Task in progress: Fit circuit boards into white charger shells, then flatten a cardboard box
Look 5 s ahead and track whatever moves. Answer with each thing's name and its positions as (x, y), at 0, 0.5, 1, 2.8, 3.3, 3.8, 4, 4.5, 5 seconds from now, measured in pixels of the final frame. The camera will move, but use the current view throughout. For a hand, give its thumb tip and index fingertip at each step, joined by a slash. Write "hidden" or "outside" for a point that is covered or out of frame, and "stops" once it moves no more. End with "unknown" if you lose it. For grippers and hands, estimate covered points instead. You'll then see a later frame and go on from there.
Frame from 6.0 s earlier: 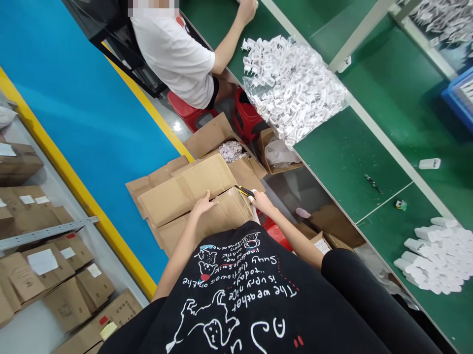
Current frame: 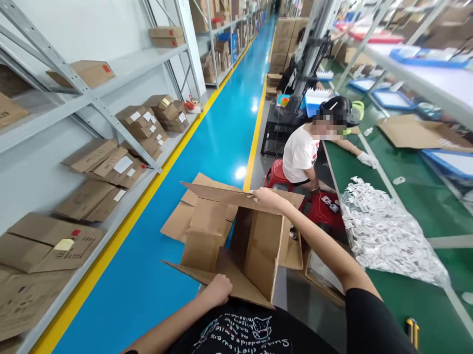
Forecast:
brown cardboard box: (233, 244) (188, 242) (161, 227) (101, 246) (142, 233) (174, 232) (188, 231) (179, 260) (146, 278)
left hand: (231, 302)/(228, 294) (196, 217)/(186, 209) (143, 205)/(144, 193) (21, 262)/(16, 265) (28, 281)/(4, 297) unknown
right hand: (254, 200)/(252, 198) (202, 172)/(203, 173) (186, 176)/(186, 177) (190, 201)/(191, 199) (182, 229)/(181, 225) unknown

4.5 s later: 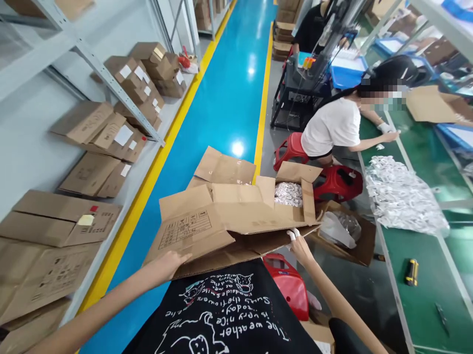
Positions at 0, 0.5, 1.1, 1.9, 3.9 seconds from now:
brown cardboard box: (225, 228) (194, 245) (232, 214) (237, 213) (227, 171)
left hand: (171, 263)/(190, 257) (191, 275)/(200, 272) (211, 276)/(208, 273) (226, 247)/(225, 245) unknown
right hand: (294, 244)/(285, 232) (263, 223)/(262, 218) (256, 196)/(256, 198) (252, 178)/(249, 175) (246, 195)/(247, 190)

